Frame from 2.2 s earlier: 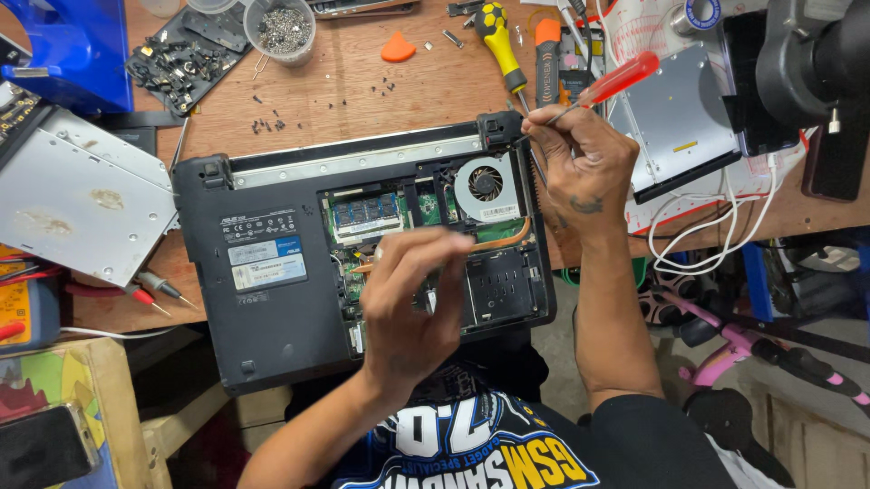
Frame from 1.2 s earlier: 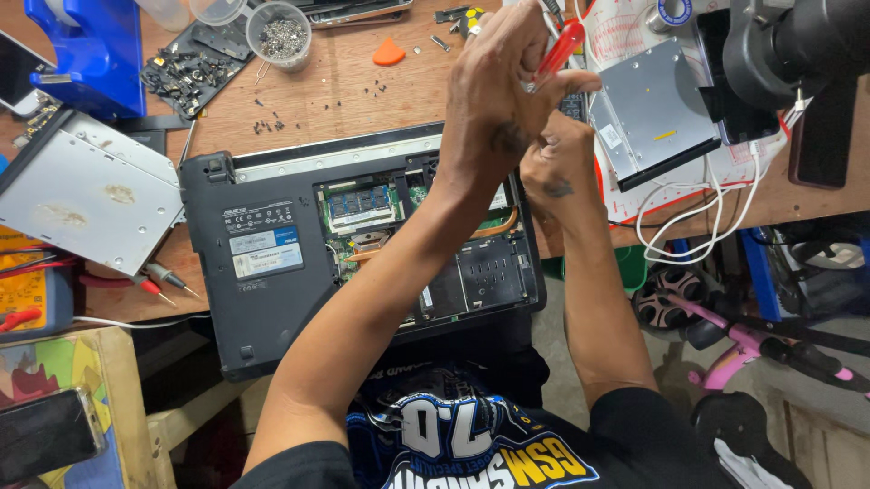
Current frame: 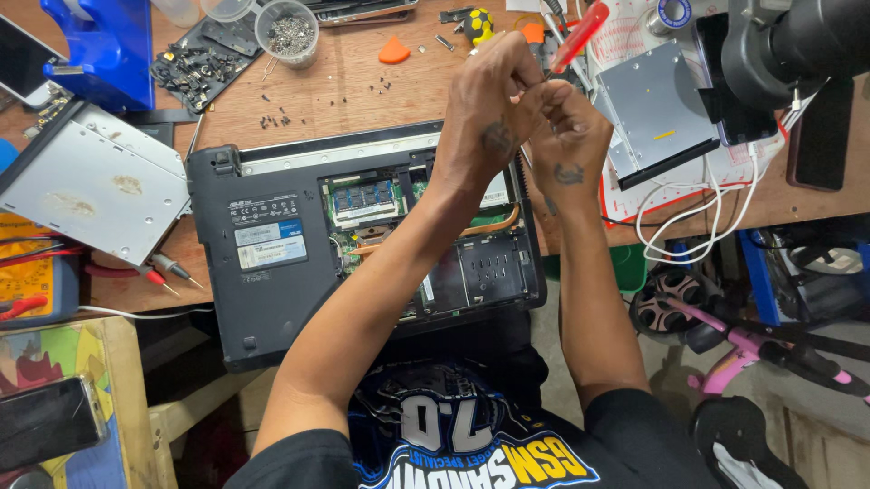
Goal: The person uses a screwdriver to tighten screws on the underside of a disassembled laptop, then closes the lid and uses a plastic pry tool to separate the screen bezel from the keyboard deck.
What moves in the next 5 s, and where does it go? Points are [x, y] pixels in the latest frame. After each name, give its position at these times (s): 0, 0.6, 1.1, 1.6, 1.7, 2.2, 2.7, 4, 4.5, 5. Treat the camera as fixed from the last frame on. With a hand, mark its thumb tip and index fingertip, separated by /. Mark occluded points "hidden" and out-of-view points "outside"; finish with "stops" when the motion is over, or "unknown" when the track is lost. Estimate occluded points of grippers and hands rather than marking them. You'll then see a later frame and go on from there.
red-handled screwdriver: [563, 61] [561, 59] [603, 43] [638, 45] [641, 46] [685, 57] [678, 71] [624, 208] [642, 208] [655, 202]
left hand: [561, 83]/[528, 81] [556, 84]/[533, 78] [526, 73]/[534, 59] [508, 134]/[511, 123] [508, 132]/[510, 128] [317, 81]/[314, 76] [321, 83]/[313, 70] [470, 227]/[473, 218] [507, 225]/[514, 220] [523, 214]/[524, 214]
right hand: [527, 96]/[523, 100] [528, 104]/[526, 102] [543, 96]/[540, 79] [556, 97]/[556, 81] [557, 95]/[557, 80] [581, 101]/[582, 86] [580, 113]/[583, 99] [550, 206]/[559, 199] [565, 210]/[573, 206] [574, 210]/[587, 205]

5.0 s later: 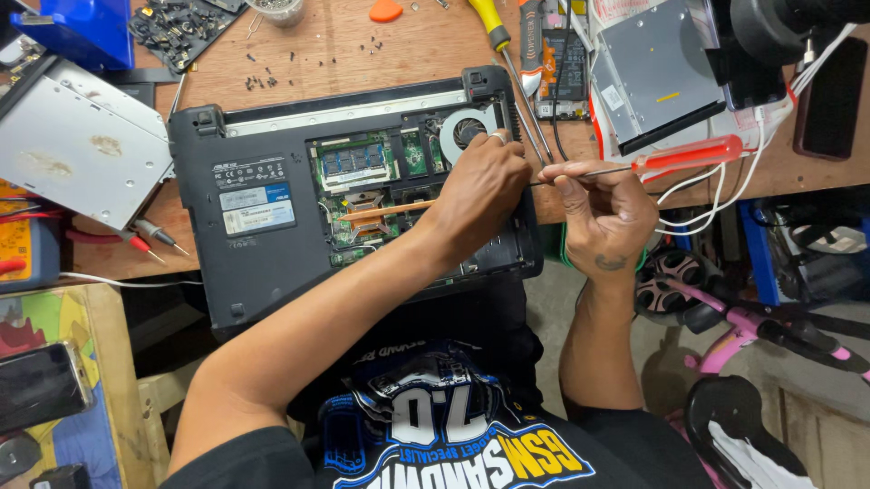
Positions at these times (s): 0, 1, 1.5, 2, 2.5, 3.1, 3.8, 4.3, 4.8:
red-handled screwdriver: [642, 164] [615, 161] [656, 169] [655, 105] [586, 90] [642, 110] [632, 190] [638, 214] [615, 224]
left hand: [511, 187]/[513, 186] [477, 189]/[475, 190] [504, 197]/[503, 193] [313, 88]/[307, 88] [243, 71]/[241, 65] [400, 176]/[400, 167] [476, 263]/[480, 255] [467, 251]/[469, 242] [479, 245]/[484, 237]
right hand: [561, 176]/[574, 171] [545, 176]/[557, 175] [554, 180]/[573, 173] [531, 131]/[549, 124] [479, 124]/[496, 112] [532, 146]/[548, 144] [560, 208]/[569, 196] [560, 210]/[568, 207] [551, 219]/[558, 217]

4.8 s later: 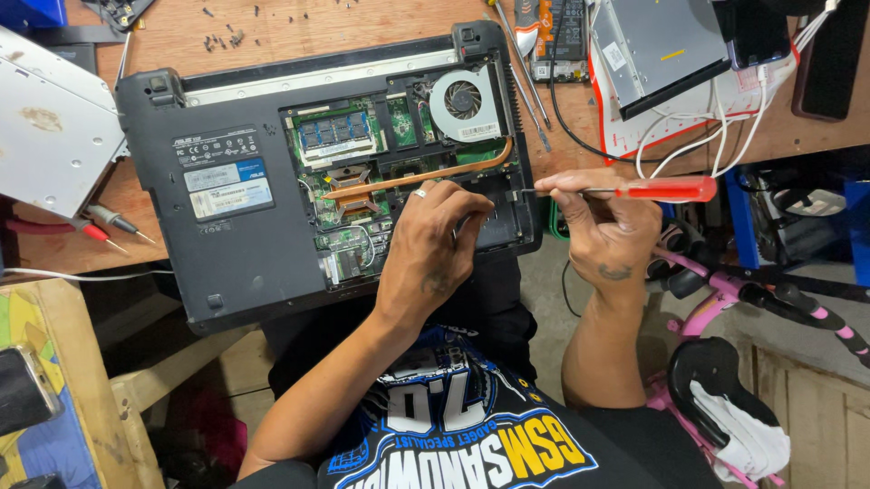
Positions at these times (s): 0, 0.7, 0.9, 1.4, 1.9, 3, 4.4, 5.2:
red-handled screwdriver: [625, 190] [645, 177] [618, 191] [618, 203] [647, 207] [616, 258] [542, 229] [522, 236]
left hand: [480, 216]/[486, 207] [474, 214]/[480, 202] [456, 216]/[469, 201] [424, 229]/[432, 214] [393, 247]/[398, 230] [422, 255]/[430, 239] [542, 270]/[548, 226] [505, 253]/[515, 234]
right hand: [556, 187]/[564, 184] [561, 188]/[574, 182] [537, 208]/[551, 198] [536, 219]/[550, 212] [558, 219]/[571, 217] [536, 256]/[545, 250] [508, 247]/[486, 240] [487, 231]/[494, 241]

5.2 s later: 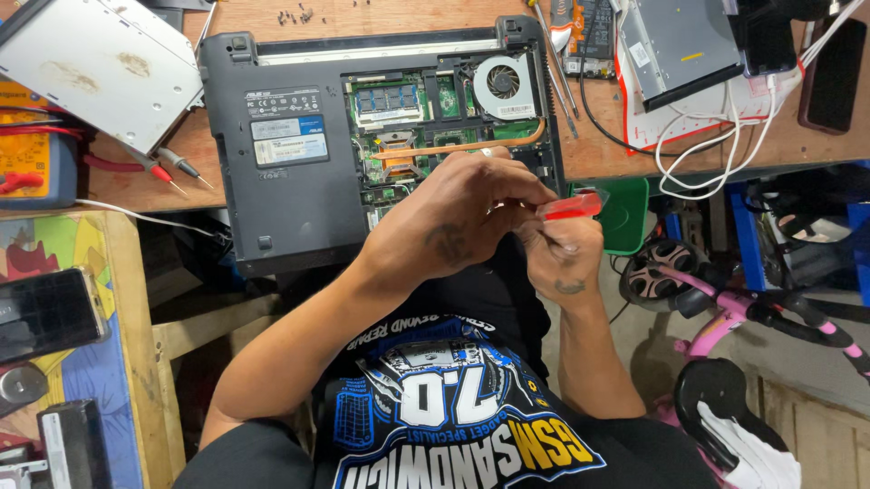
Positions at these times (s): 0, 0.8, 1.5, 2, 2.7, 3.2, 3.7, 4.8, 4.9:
red-handled screwdriver: [548, 212] [547, 215] [559, 212] [585, 196] [575, 199] [582, 201] [633, 200] [644, 175] [645, 171]
left hand: [534, 219]/[546, 199] [528, 224]/[532, 211] [539, 228]/[531, 212] [515, 202]/[516, 183] [461, 184]/[477, 173] [457, 195]/[482, 178] [500, 235]/[503, 211] [310, 9]/outside [284, 3]/outside
right hand: [512, 214]/[517, 223] [512, 222]/[508, 211] [500, 237]/[506, 220] [520, 217]/[525, 205] [514, 219]/[517, 206] [516, 219]/[521, 206] [536, 215]/[550, 205] [539, 196]/[552, 182] [538, 196]/[557, 178]

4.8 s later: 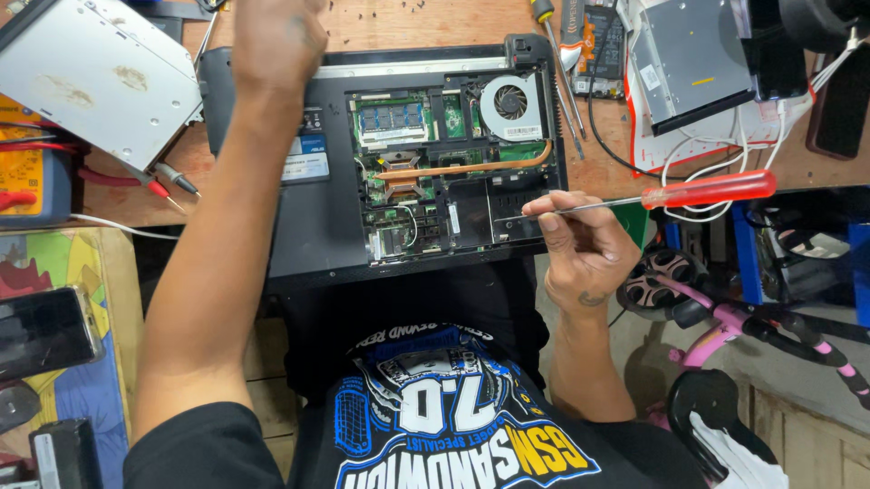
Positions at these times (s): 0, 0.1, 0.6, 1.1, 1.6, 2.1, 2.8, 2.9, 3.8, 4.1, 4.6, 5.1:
red-handled screwdriver: [650, 198] [651, 194] [496, 212] [464, 232] [451, 266] [442, 265] [446, 273] [444, 270] [433, 262] [436, 264] [430, 266] [422, 262]
left hand: [312, 8]/outside [285, 2]/outside [347, 195]/[355, 173] [349, 227]/[353, 208] [423, 283]/[443, 251] [425, 270]/[425, 252] [465, 305]/[435, 267] [464, 304]/[439, 257] [459, 289]/[419, 261] [421, 300]/[431, 243] [430, 272]/[401, 266] [408, 281]/[419, 253]
right hand: [542, 213]/[556, 200] [541, 213]/[561, 196] [433, 241]/[436, 226] [416, 247]/[413, 238] [438, 253]/[444, 255] [415, 255]/[416, 247] [413, 266]/[423, 256] [421, 267]/[425, 253] [415, 258]/[429, 249] [424, 265]/[431, 253] [410, 259]/[410, 244] [426, 270]/[412, 260]

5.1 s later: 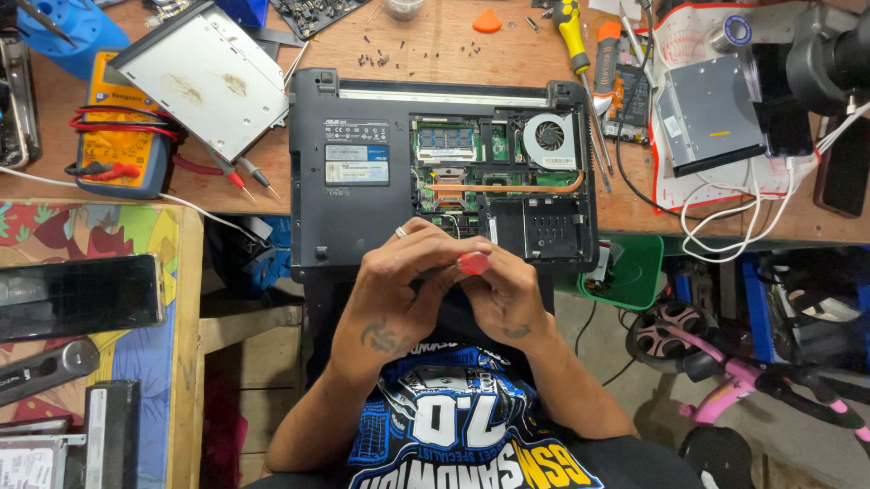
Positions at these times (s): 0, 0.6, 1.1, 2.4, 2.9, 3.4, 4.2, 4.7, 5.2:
red-handled screwdriver: [470, 262] [486, 248] [474, 235] [649, 226] [633, 206] [637, 198] [493, 249] [438, 243] [371, 233]
left hand: [464, 272]/[481, 244] [467, 258]/[477, 239] [466, 254]/[465, 234] [428, 157]/[441, 158] [436, 65]/[430, 69] [365, 60]/[373, 52] [283, 270]/[282, 261] [292, 284]/[291, 271] [287, 286]/[290, 274]
right hand: [466, 276]/[456, 264] [465, 260]/[461, 256] [460, 263]/[459, 252] [530, 234]/[544, 227] [527, 222]/[541, 208] [532, 215]/[541, 202] [424, 266]/[421, 248] [373, 264]/[366, 248] [317, 255]/[308, 241]

